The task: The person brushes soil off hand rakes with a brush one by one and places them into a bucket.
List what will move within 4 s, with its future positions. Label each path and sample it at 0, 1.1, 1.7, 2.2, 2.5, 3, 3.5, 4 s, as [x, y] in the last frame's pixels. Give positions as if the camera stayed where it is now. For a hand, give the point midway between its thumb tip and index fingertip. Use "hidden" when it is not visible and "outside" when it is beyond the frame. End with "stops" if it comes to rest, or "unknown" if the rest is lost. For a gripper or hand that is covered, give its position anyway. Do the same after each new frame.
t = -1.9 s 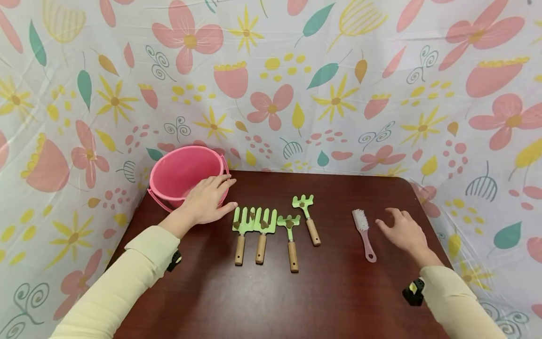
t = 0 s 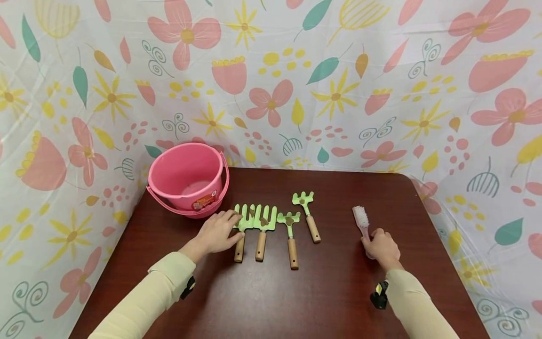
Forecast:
pink scrub brush: [364, 230] [362, 228] [361, 226] [358, 226] [356, 226] stops
left hand: [252, 225] [249, 232] [246, 234] [247, 236] [247, 237] [249, 240] [247, 242] [243, 240]
right hand: [378, 238] [378, 240] [373, 239] [373, 237] [369, 235] [368, 233] [363, 235] [362, 235]

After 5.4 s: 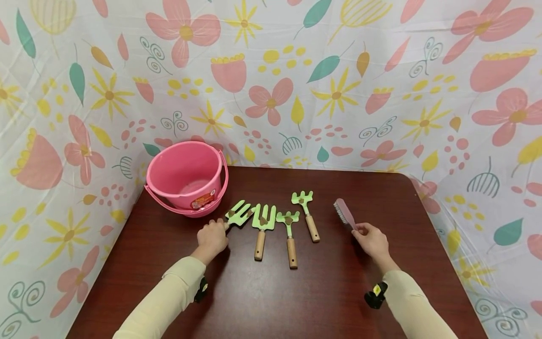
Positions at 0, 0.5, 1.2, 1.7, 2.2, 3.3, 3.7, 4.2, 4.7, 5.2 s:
pink scrub brush: [350, 220] [348, 216] [333, 213] [323, 211] [303, 217] [295, 224] [298, 224] [302, 224] [307, 224] [309, 224]
green hand fork with wooden handle: [229, 223] [230, 220] [245, 220] [260, 226] [268, 227] [273, 229] stops
left hand: [232, 233] [231, 229] [241, 230] [253, 233] [264, 233] stops
right hand: [363, 229] [365, 226] [350, 222] [340, 220] [323, 224] [316, 226] [319, 226] [322, 229] [328, 228] [330, 229]

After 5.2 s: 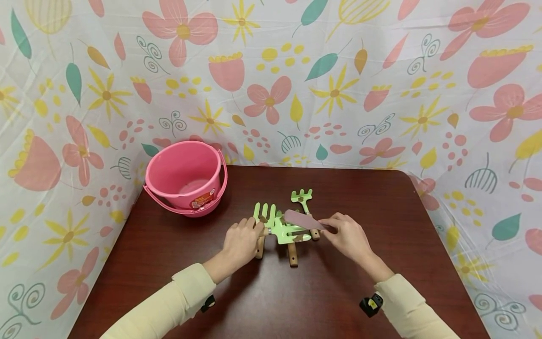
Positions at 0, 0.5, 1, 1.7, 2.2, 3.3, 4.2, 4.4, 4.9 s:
pink scrub brush: [309, 222] [300, 221] [300, 220] [318, 218] [321, 218] [311, 218] [321, 219] [320, 218] [310, 223]
right hand: [329, 227] [320, 226] [321, 225] [338, 223] [343, 223] [332, 223] [343, 225] [342, 225] [331, 228]

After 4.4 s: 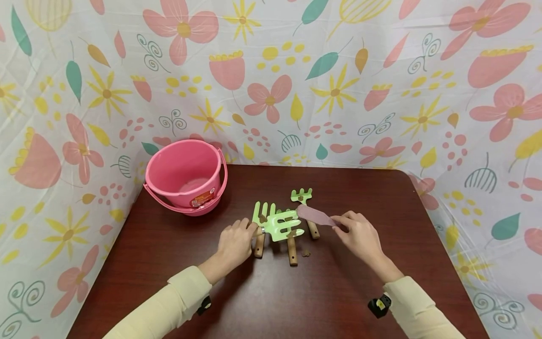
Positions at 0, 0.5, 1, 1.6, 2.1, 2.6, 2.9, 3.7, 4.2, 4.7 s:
pink scrub brush: [320, 218] [310, 222] [301, 227] [303, 226] [306, 224] [315, 222] [321, 222] [303, 225] [314, 223] [320, 222]
right hand: [341, 224] [331, 227] [323, 231] [323, 230] [329, 229] [337, 228] [342, 227] [325, 229] [336, 228] [342, 227]

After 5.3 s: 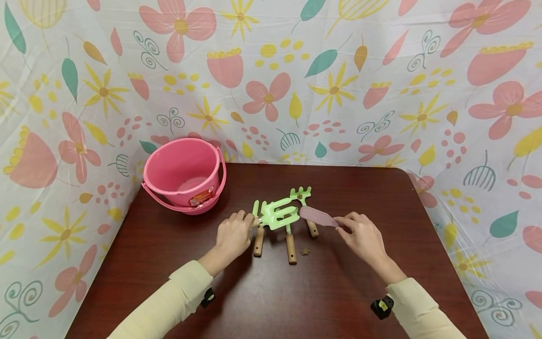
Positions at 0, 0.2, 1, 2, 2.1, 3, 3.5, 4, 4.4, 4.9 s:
pink scrub brush: [324, 218] [320, 219] [315, 221] [324, 214] [324, 213] [321, 210] [314, 210] [299, 213] [290, 209] [297, 208]
green hand fork with wooden handle: [262, 220] [263, 220] [263, 220] [263, 221] [265, 220] [272, 217] [271, 215] [275, 216] stops
left hand: [258, 225] [260, 225] [260, 225] [263, 226] [265, 227] [277, 228] [280, 228] [285, 228] stops
right hand: [345, 224] [340, 225] [337, 226] [345, 221] [345, 221] [341, 218] [333, 218] [318, 219] [310, 215] [316, 215]

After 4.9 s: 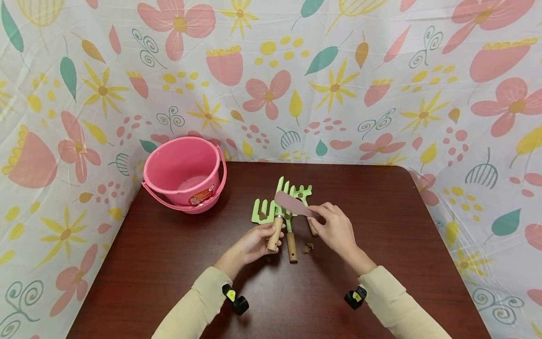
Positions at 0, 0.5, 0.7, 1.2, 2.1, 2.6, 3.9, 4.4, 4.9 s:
pink scrub brush: [298, 207] [305, 212] [306, 212] [310, 215] [303, 213] [309, 214] [311, 214] [307, 213] [310, 207]
right hand: [317, 214] [324, 219] [325, 220] [330, 222] [324, 220] [330, 221] [331, 221] [327, 221] [329, 214]

